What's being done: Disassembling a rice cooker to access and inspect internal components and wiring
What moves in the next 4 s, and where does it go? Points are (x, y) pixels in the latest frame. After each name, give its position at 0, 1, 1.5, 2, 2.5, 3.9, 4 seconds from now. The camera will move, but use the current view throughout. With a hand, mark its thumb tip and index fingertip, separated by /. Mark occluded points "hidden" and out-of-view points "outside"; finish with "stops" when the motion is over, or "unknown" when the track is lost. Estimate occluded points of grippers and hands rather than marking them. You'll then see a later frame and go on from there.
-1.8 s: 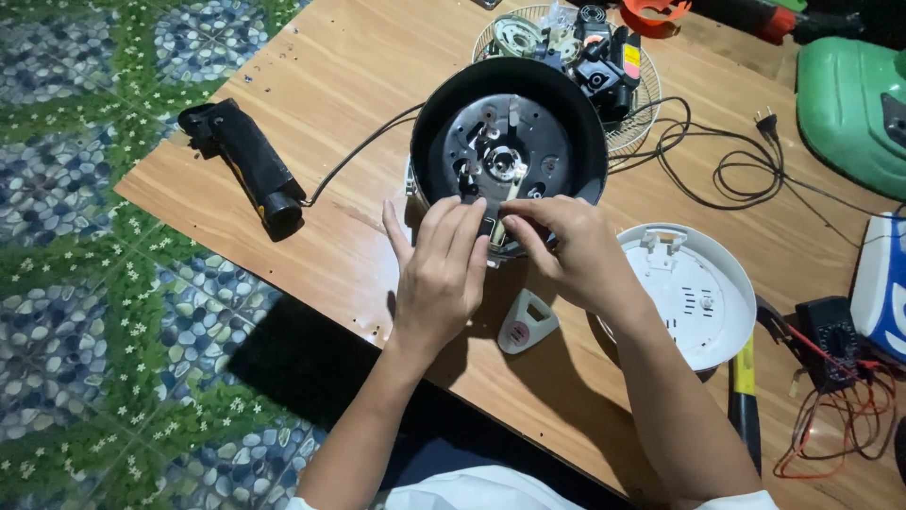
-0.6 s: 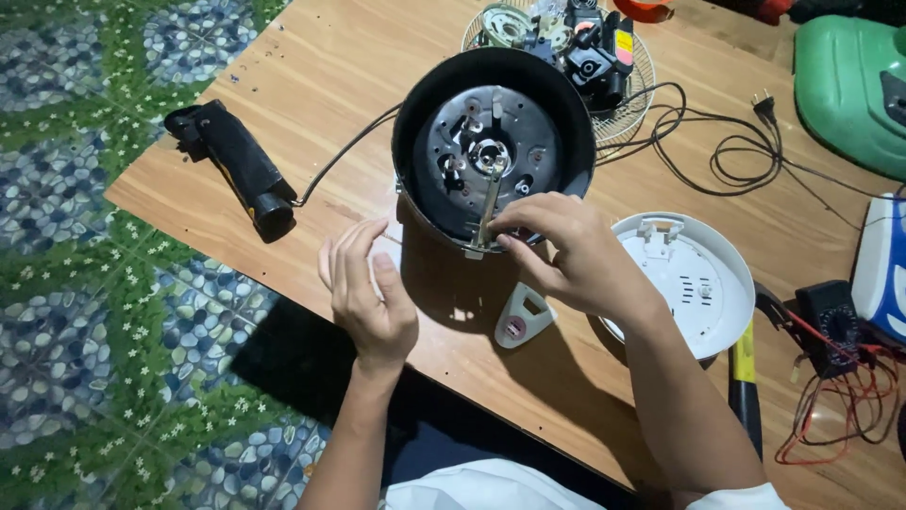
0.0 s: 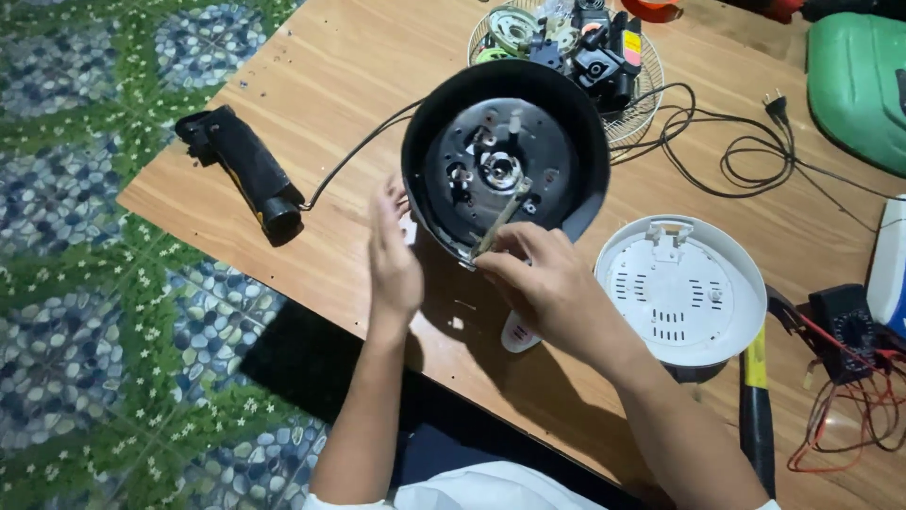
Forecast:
black round rice cooker body: (505, 163) (549, 196) (568, 218) (560, 223) stops
metal switch lever with white button: (500, 221) (497, 240) (509, 237) (494, 234) stops
left hand: (384, 205)/(389, 175) (454, 161)/(468, 129) (496, 142)/(522, 120) (432, 129)/(506, 148) (401, 184)/(448, 178) (407, 242)/(436, 212) (402, 247)/(419, 218)
right hand: (491, 271)/(470, 262) (516, 311)/(506, 290) (519, 261)/(522, 220) (528, 248)/(519, 215) (524, 251)/(514, 229) (531, 240)/(526, 228) (530, 239)/(524, 228)

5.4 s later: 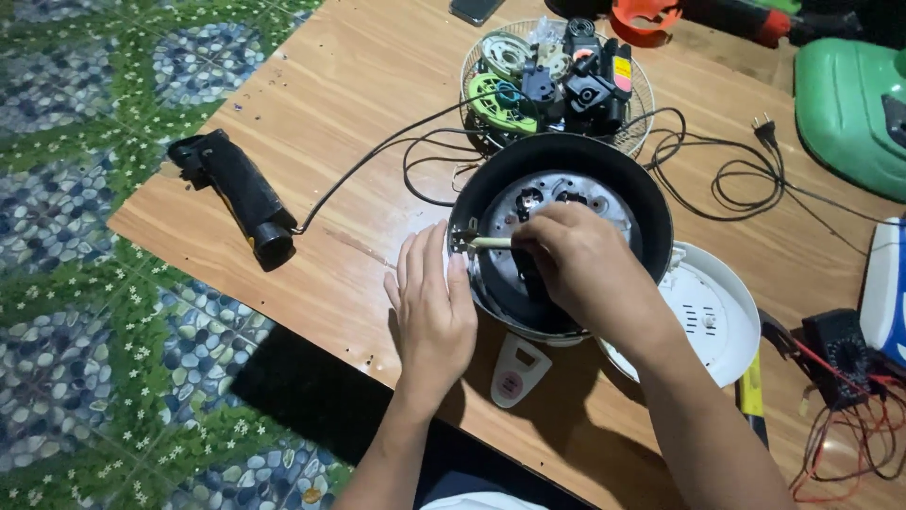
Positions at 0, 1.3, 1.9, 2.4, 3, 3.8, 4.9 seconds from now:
left hand: (457, 256)/(446, 219) (457, 266)/(449, 225) (458, 267)/(449, 225) (466, 277)/(446, 229) (461, 279)/(448, 229) (455, 285)/(441, 236) (461, 288)/(447, 242)
right hand: (529, 245)/(512, 235) (540, 236)/(534, 231) (556, 240)/(542, 233) (604, 240)/(587, 217) (559, 259)/(545, 237) (519, 248)/(504, 238) (533, 248)/(529, 240)

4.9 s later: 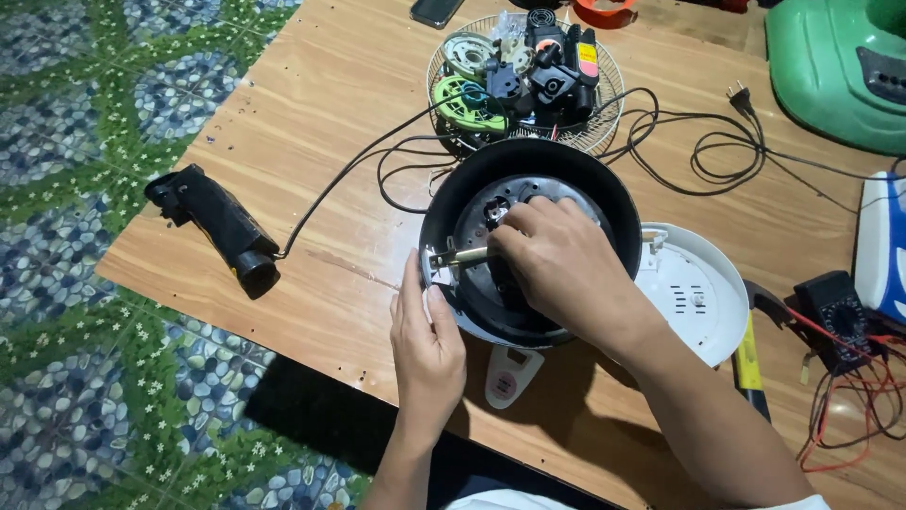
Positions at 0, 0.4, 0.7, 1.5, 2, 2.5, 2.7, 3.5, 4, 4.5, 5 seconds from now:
left hand: (438, 298)/(420, 253) (438, 294)/(420, 254) (440, 297)/(415, 245) (444, 290)/(445, 234) (453, 283)/(449, 220) (456, 279)/(438, 232) (479, 281)/(435, 228) (408, 280)/(443, 241) (446, 284)/(486, 264) (409, 284)/(422, 250) (402, 250)/(380, 209)
right hand: (505, 249)/(500, 241) (505, 252)/(496, 243) (499, 253)/(495, 245) (504, 247)/(499, 241) (507, 248)/(501, 239) (523, 245)/(507, 235) (516, 242)/(498, 235) (512, 256)/(482, 252) (510, 289)/(488, 284) (501, 273)/(493, 259) (506, 270)/(471, 235)

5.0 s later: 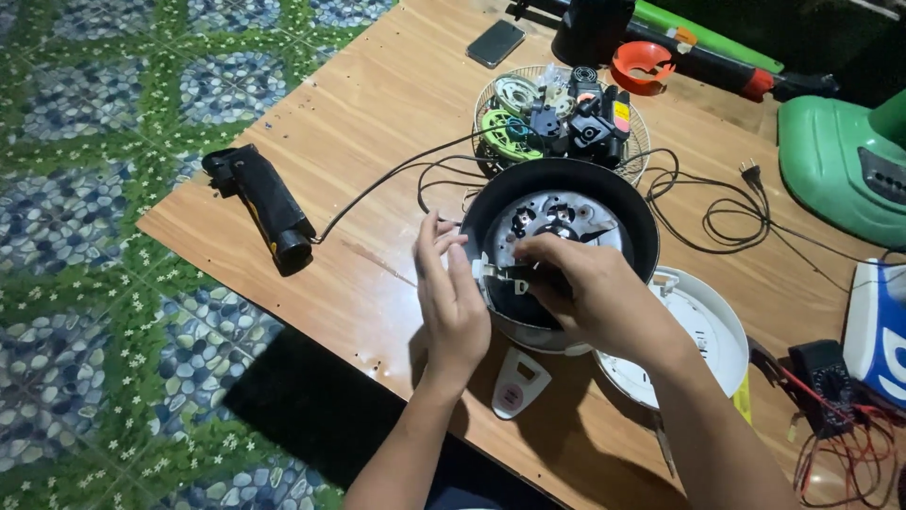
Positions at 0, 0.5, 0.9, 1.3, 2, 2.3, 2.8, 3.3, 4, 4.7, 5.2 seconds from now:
black round rice cooker body: (559, 254) (563, 257) (560, 254) (564, 255) (565, 262) (563, 266) (572, 269) stops
metal switch lever with white button: (507, 273) (517, 261) (502, 268) (503, 270) (501, 287) (510, 283) (516, 280) (521, 293) stops
left hand: (451, 251)/(435, 212) (453, 232)/(474, 213) (452, 235)/(475, 212) (461, 240)/(469, 211) (471, 271)/(492, 237) (475, 280)/(509, 251) (501, 294)/(511, 270) (519, 309)/(516, 287) (528, 323)/(505, 289) (518, 320)/(506, 287) (519, 318)/(511, 286)
right hand: (539, 286)/(514, 249) (538, 278)/(533, 264) (515, 256)/(514, 264) (513, 250)/(517, 244) (547, 291)/(510, 280) (552, 282)/(526, 268) (557, 282)/(527, 269) (551, 299)/(531, 278) (541, 305)/(526, 282) stops

